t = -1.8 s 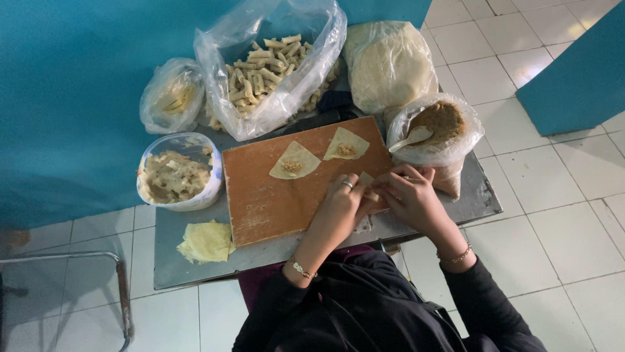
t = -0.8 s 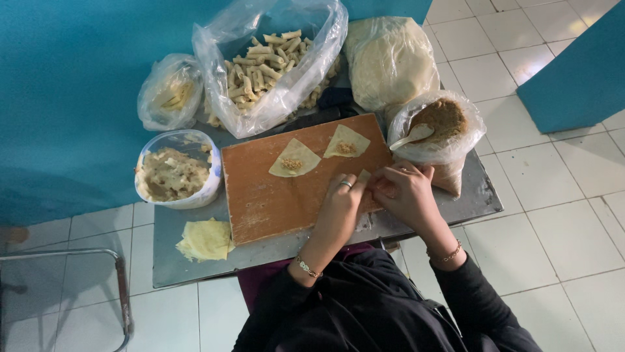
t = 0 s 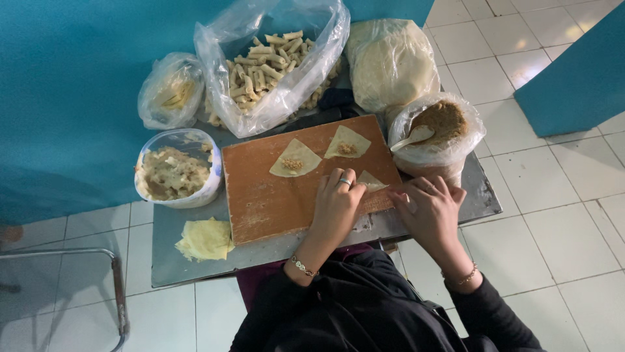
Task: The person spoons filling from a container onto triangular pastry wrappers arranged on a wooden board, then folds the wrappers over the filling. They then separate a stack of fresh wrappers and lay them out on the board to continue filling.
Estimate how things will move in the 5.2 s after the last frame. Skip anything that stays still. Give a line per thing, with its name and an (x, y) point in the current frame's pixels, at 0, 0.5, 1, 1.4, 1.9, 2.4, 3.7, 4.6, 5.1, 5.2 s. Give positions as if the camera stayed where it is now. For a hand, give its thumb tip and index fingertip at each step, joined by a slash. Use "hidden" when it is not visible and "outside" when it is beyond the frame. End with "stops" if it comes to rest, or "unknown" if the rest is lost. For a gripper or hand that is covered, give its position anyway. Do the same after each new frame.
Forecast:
left hand: (360, 195)/(362, 192) (356, 197)/(362, 188) (358, 193)/(362, 186) (355, 195)/(360, 189) (364, 192)/(356, 187) (366, 191)/(362, 184) (357, 196)/(359, 188) (360, 191)/(364, 177) (355, 191)/(360, 178) (354, 195)/(357, 185)
right hand: (395, 196)/(396, 192) (381, 195)/(382, 186) (375, 190)/(382, 181) (375, 187)/(382, 177) (383, 196)/(379, 183) (378, 192)/(380, 182) (377, 196)/(374, 187) (374, 190)/(374, 180) (379, 187)/(371, 175) (377, 187)/(373, 176)

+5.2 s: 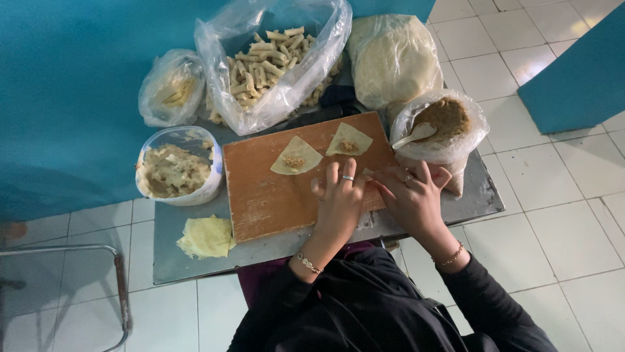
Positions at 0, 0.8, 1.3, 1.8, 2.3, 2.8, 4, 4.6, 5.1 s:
filled triangular pastry wrapper: (367, 175) (366, 165) (359, 164) hidden hidden hidden hidden hidden hidden
left hand: (355, 193)/(358, 182) (353, 180)/(359, 161) (340, 190)/(350, 159) (274, 178)/(270, 169) (278, 167)/(270, 169) (278, 160)/(278, 150) (290, 164)/(293, 135) (292, 178)/(296, 137) (291, 161)/(295, 122)
right hand: (378, 184)/(374, 174) (382, 183)/(369, 161) (370, 169)/(367, 159) (315, 157)/(310, 148) (315, 151)/(323, 148) (311, 159)/(315, 152) (306, 168)/(297, 144) (308, 173)/(306, 146) (305, 165)/(302, 147)

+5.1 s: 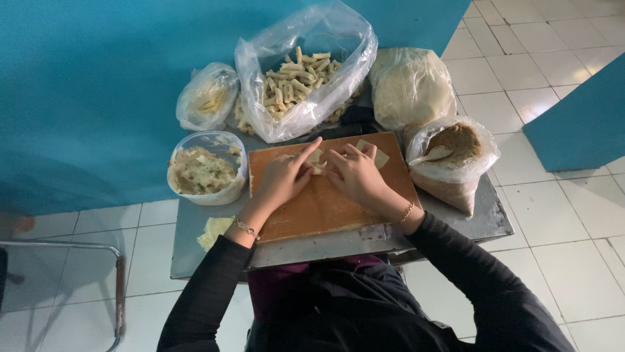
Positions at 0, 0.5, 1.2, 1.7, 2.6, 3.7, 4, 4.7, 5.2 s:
filled triangular pastry wrapper: (316, 163) (318, 161) (315, 158) (315, 159) (319, 156) (318, 148) (321, 146) (322, 142) hidden
left hand: (312, 172)/(321, 136) (314, 169)/(311, 163) (314, 170)/(312, 165) (309, 170)/(311, 160) (311, 163)/(319, 149) (309, 164)/(315, 148) (316, 146)/(318, 133) (303, 160)/(311, 141) (314, 185)/(320, 173)
right hand: (325, 176)/(324, 159) (324, 172)/(324, 166) (318, 174)/(318, 163) (324, 169)/(319, 164) (326, 168)/(323, 161) (333, 162)/(322, 145) (335, 159)/(323, 146) (330, 149)/(325, 139) (322, 99)/(314, 83)

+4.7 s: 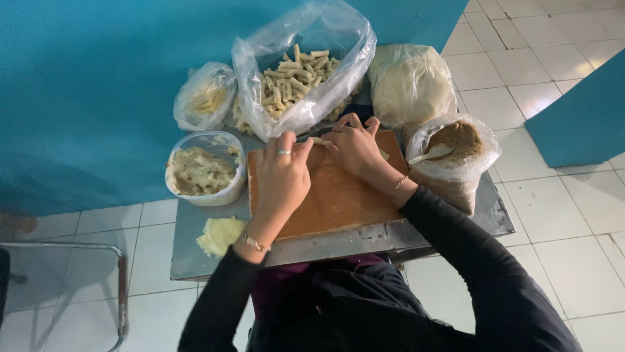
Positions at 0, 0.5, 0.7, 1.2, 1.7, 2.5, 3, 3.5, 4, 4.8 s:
left hand: (302, 160)/(309, 141) (313, 186)/(318, 173) (339, 173)/(334, 172) (351, 166)/(343, 162) (355, 160)/(354, 152) (368, 158)/(380, 135) (366, 165)/(370, 153) (372, 163)/(374, 157) (368, 166)/(371, 160) (368, 149)/(366, 146)
right hand: (329, 148)/(323, 138) (320, 98)/(311, 82) (339, 100)/(335, 77) (385, 161)/(392, 156) (385, 160)/(385, 147) (379, 160)/(378, 133) (383, 161)/(377, 123) (382, 164)/(365, 141) (381, 155)/(369, 137) (374, 155)/(370, 152)

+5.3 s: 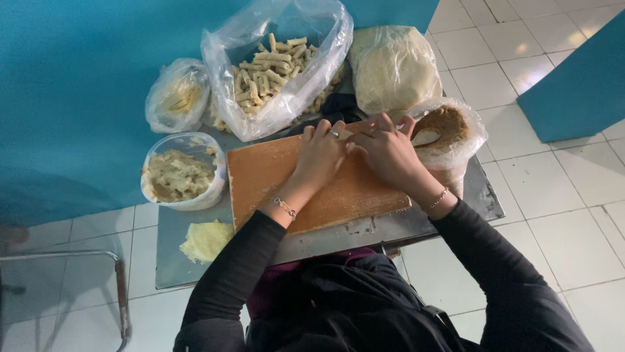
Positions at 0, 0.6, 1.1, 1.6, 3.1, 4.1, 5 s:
stack of yellow pastry wrappers: (207, 242) (207, 242) (207, 242) (207, 242) (207, 242) (216, 237) (204, 228)
left hand: (349, 148)/(349, 137) (347, 148)/(341, 143) (343, 138)/(343, 140) (337, 147)/(337, 148) (334, 133)/(337, 125) (212, 228)/(197, 219) (195, 219)/(188, 218)
right hand: (361, 149)/(352, 145) (358, 144)/(350, 143) (354, 148)/(349, 143) (360, 144)/(349, 141) (357, 139)/(348, 128) (290, 82)/(280, 75) (257, 229)/(249, 216)

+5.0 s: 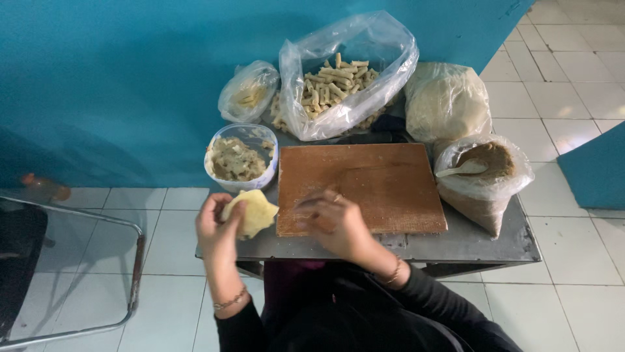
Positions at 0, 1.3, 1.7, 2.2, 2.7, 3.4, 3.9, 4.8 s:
stack of yellow pastry wrappers: (250, 213) (330, 211) (332, 214) (334, 211) (337, 219) (319, 221) (300, 217) (325, 224)
thin unfilled pastry wrapper: hidden hidden (339, 211) (339, 210) (348, 204) (474, 184) (410, 199) (408, 206)
left hand: (242, 203)/(236, 202) (327, 223)/(328, 216) (326, 225)/(323, 223) (334, 221)/(331, 218) (328, 217)/(329, 215) (307, 216)/(307, 212) (289, 211)/(290, 212) (316, 218)/(317, 214)
right hand: (301, 222)/(297, 209) (332, 228)/(335, 212) (347, 219)/(342, 214) (349, 220)/(346, 212) (368, 204)/(361, 208) (510, 171)/(496, 177) (399, 214)/(401, 209) (431, 205)/(433, 194)

